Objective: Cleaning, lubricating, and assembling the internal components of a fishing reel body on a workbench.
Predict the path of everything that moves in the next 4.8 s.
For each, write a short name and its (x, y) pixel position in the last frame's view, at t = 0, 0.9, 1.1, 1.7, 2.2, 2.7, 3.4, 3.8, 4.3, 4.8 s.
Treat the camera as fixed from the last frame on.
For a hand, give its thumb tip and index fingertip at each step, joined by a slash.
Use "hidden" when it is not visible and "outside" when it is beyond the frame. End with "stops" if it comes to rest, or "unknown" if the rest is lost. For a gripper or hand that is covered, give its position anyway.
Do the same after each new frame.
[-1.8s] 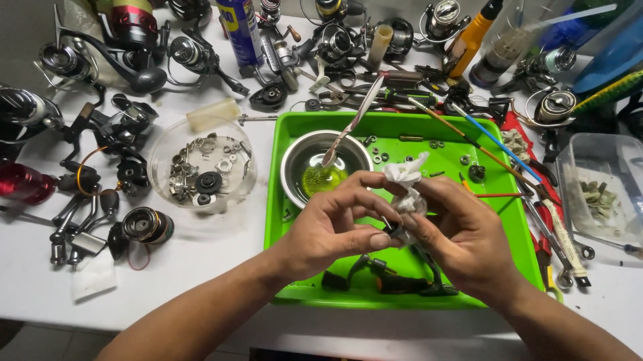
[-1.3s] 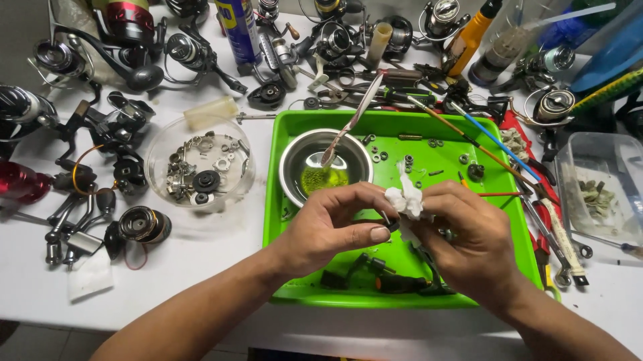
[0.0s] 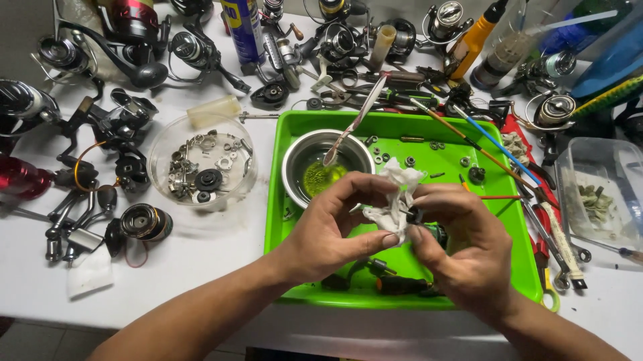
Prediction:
crumpled white tissue: (393, 204) (384, 208) (387, 210) (377, 217) (383, 215) (383, 224) (377, 234) (373, 233) (373, 235) (380, 232)
small black screw cap with metal pin: (414, 215) (413, 214) (410, 215) (393, 219) (398, 215) (393, 231) hidden hidden hidden hidden
left hand: (394, 243)/(393, 192) (386, 223)/(387, 194) (388, 225)/(391, 196) (380, 223)/(370, 217) (387, 223)/(384, 212) (385, 234)/(381, 227) (381, 245)/(393, 215) (373, 239)/(382, 207) (372, 238)/(383, 207) (381, 234)/(380, 198)
right hand: (413, 231)/(420, 209) (413, 225)/(418, 204) (408, 225)/(414, 203) (390, 247)/(393, 214) (401, 227)/(402, 217) (394, 238)/(396, 228) (398, 245)/(399, 242) (391, 246)/(397, 226) (391, 245)/(391, 228) (399, 242)/(398, 223)

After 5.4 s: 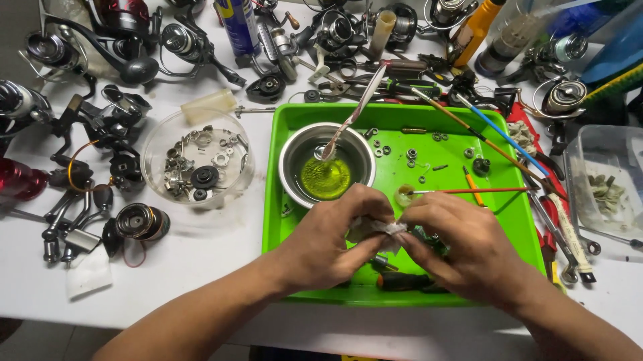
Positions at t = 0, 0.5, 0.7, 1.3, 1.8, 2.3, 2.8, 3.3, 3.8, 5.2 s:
crumpled white tissue: (380, 232) (375, 219) (377, 220) (374, 217) (376, 217) (367, 213) (343, 217) (346, 225) (356, 229) (362, 219)
small black screw cap with metal pin: hidden (396, 220) (395, 226) (393, 220) (390, 223) (399, 209) (413, 212) (411, 224) (405, 228) (418, 212)
left hand: (391, 243)/(386, 213) (384, 223)/(378, 211) (384, 224)/(382, 210) (377, 231)/(375, 226) (377, 227)/(374, 227) (385, 223)/(381, 206) (360, 216)/(371, 213) (362, 229)/(371, 221) (391, 242)/(384, 211) (387, 232)/(380, 194)
right hand: (400, 240)/(402, 223) (403, 238)/(395, 209) (397, 238)/(395, 217) (394, 236)/(397, 220) (391, 239)/(394, 216) (399, 227)/(398, 202) (424, 222)/(409, 201) (426, 231)/(399, 216) (423, 232)/(398, 219) (435, 218)/(418, 201)

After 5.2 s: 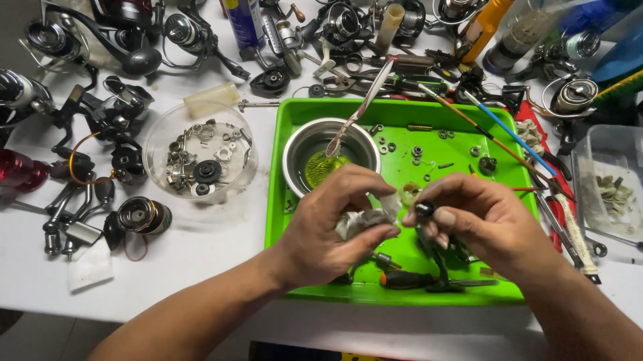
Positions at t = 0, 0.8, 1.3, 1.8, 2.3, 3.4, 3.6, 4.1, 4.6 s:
crumpled white tissue: (368, 217) (384, 215) (388, 228) (393, 214) (388, 225) hidden hidden (337, 230) (337, 230)
small black screw cap with metal pin: (424, 211) (407, 216) (405, 219) (404, 222) (397, 232) (469, 177) (476, 180) (508, 178) (506, 178)
dark spinning reel with green spool: (448, 251) (448, 251) (448, 251) (448, 251) (448, 251) (448, 251) (448, 251) (472, 236) (471, 234)
left hand: (392, 231)/(386, 192) (392, 222)/(392, 213) (384, 233)/(387, 222) (394, 230)/(396, 210) (388, 234)/(378, 237) (387, 256)/(379, 235) (404, 248)/(398, 227) (449, 250)/(445, 217) (446, 251)/(440, 217)
right hand: (441, 217)/(424, 200) (407, 233)/(410, 209) (410, 238)/(398, 225) (415, 226)/(413, 216) (399, 234)/(400, 231) (470, 187)/(465, 171) (480, 196)/(476, 173) (507, 194)/(506, 169) (509, 193)/(505, 169)

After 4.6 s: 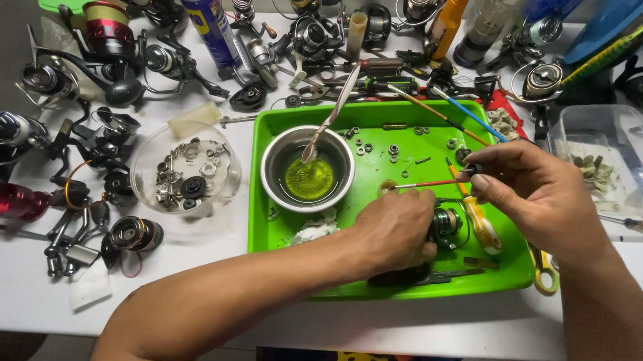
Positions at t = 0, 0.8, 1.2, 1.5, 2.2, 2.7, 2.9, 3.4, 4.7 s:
small black screw cap with metal pin: (472, 169) (582, 145) (464, 147) (431, 156) (437, 133) (445, 128) (444, 129) (443, 144) (455, 121)
dark spinning reel with green spool: (437, 227) (439, 196) (360, 165) (309, 170) (342, 177) (346, 175) (347, 176) (340, 176) (353, 163)
left hand: (427, 245)/(420, 212) (443, 230)/(424, 172) (389, 193)/(360, 149) (374, 185)/(339, 142) (351, 172)/(357, 164) (356, 183)/(364, 159) (360, 186)/(366, 164) (367, 196)/(363, 155) (369, 209)/(386, 170)
right hand: (476, 184)/(471, 161) (591, 153)/(585, 134) (471, 160)/(469, 137) (438, 169)/(437, 148) (435, 142)/(448, 130) (444, 138)/(454, 123) (444, 137)/(454, 124) (441, 157)/(453, 141) (458, 128)/(463, 114)

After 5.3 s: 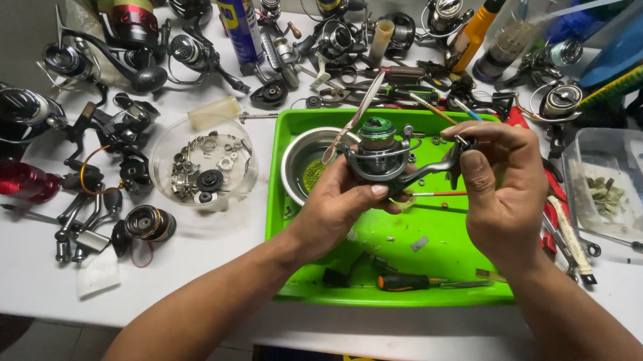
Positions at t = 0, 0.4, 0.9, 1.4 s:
small black screw cap with metal pin: (466, 142) (447, 185) hidden hidden
dark spinning reel with green spool: (379, 155) (363, 143) stops
left hand: (386, 189)/(398, 153) (376, 174)/(381, 148) (370, 170)/(369, 151) (364, 168)/(371, 144)
right hand: (469, 154)/(471, 135) (446, 196)/(455, 173) (421, 263)/(425, 250) (370, 261)/(370, 261)

